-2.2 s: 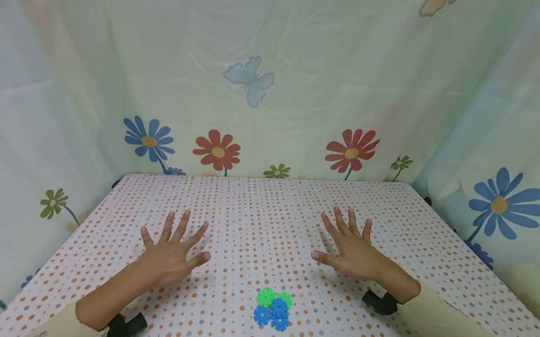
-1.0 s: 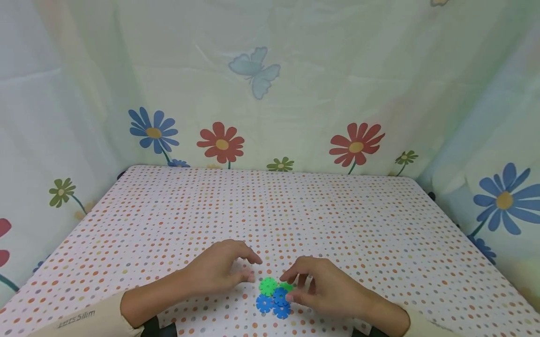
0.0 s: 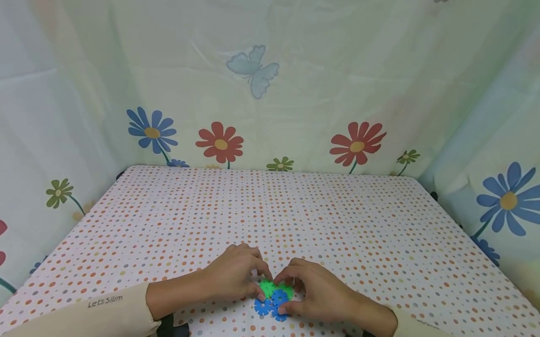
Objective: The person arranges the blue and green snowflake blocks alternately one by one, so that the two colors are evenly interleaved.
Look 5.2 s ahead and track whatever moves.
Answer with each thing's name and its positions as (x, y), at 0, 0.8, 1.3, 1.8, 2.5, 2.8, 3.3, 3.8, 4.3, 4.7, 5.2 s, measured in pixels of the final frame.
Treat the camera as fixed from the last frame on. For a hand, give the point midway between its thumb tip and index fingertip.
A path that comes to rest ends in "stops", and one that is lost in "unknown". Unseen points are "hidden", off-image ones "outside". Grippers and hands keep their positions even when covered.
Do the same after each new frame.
green snowflake block: (267, 287) (266, 287) (263, 278) (246, 258) (232, 248) (229, 238) (222, 235) (216, 228) (216, 228) (212, 229) (211, 228)
blue snowflake block: (279, 298) (279, 296) (279, 295) (279, 295) (280, 293) (280, 293) (280, 292) (277, 274) (274, 268) (268, 255) (254, 234)
left hand: (280, 291) (280, 290) (277, 278) (261, 259) (245, 247) (240, 237) (233, 234) (227, 227) (227, 227) stops
right hand: (288, 298) (289, 298) (287, 297) (287, 297) (288, 295) (287, 294) (289, 296) (286, 278) (282, 269) (278, 255) (265, 234)

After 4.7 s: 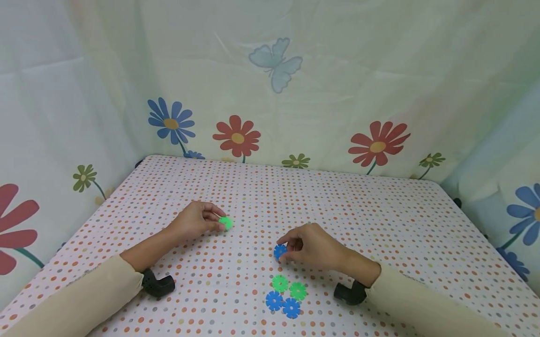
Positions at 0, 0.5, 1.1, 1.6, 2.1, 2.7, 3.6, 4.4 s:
blue snowflake block: (280, 252) (267, 230) (252, 222) (247, 221) (240, 221) stops
right hand: (290, 253) (277, 231) (264, 221) (259, 221) (253, 221) stops

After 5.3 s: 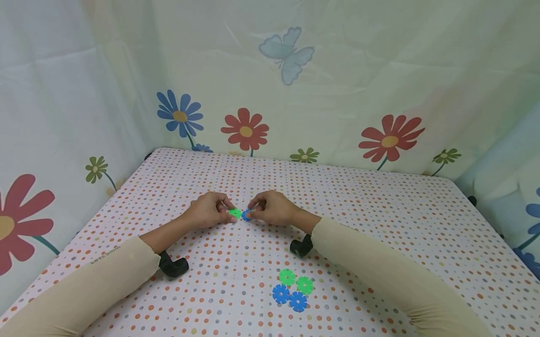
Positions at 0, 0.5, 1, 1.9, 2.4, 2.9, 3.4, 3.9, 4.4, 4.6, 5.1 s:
left hand: (246, 215) (246, 215) (247, 214) (257, 209) (260, 213) stops
right hand: (260, 212) (267, 211) (282, 248) (319, 280) (317, 283) (318, 288) (317, 289) (319, 288) (320, 288) (319, 289) (316, 291)

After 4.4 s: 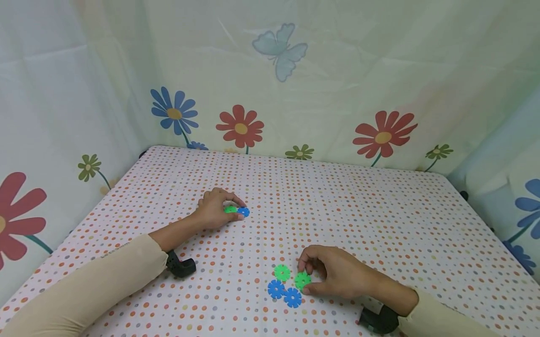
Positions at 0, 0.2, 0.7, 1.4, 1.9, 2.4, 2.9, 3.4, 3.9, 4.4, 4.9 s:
green snowflake block: (302, 280) (302, 281) (300, 283) (301, 277) (299, 262) (297, 261) (288, 240) (275, 225) (263, 215) (259, 212) (257, 211)
right hand: (314, 283) (313, 283) (310, 286) (311, 278) (309, 265) (308, 262) (300, 240) (286, 224) (274, 215) (270, 213) (268, 212)

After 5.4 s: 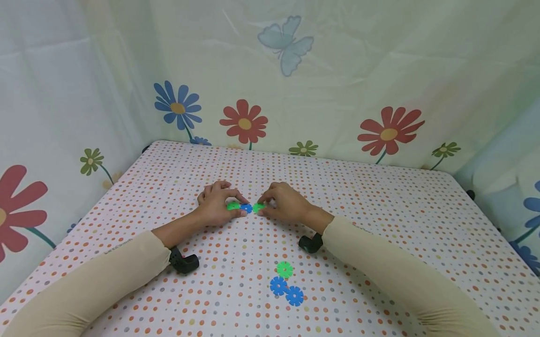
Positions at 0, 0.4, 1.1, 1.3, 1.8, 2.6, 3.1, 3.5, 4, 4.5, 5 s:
right hand: (270, 209) (270, 210) (270, 210) (270, 210) (270, 210) (276, 209) (285, 248) (300, 276) (306, 294) (306, 298) (306, 299)

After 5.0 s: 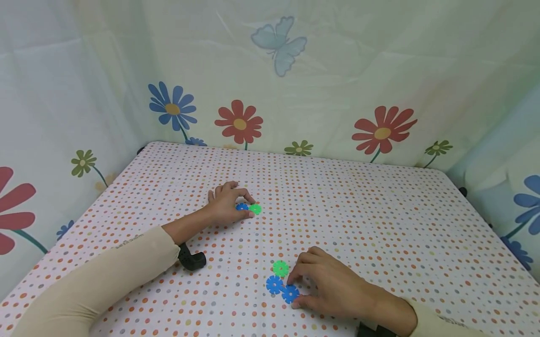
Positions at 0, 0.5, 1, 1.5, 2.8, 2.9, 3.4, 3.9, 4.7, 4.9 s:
blue snowflake block: (290, 294) (290, 294) (291, 293) (291, 292) (289, 292) (289, 292) (292, 280) (293, 254) (280, 226) (276, 218)
right hand: (301, 297) (300, 297) (300, 295) (301, 294) (297, 293) (298, 292) (302, 284) (304, 257) (289, 226) (286, 219)

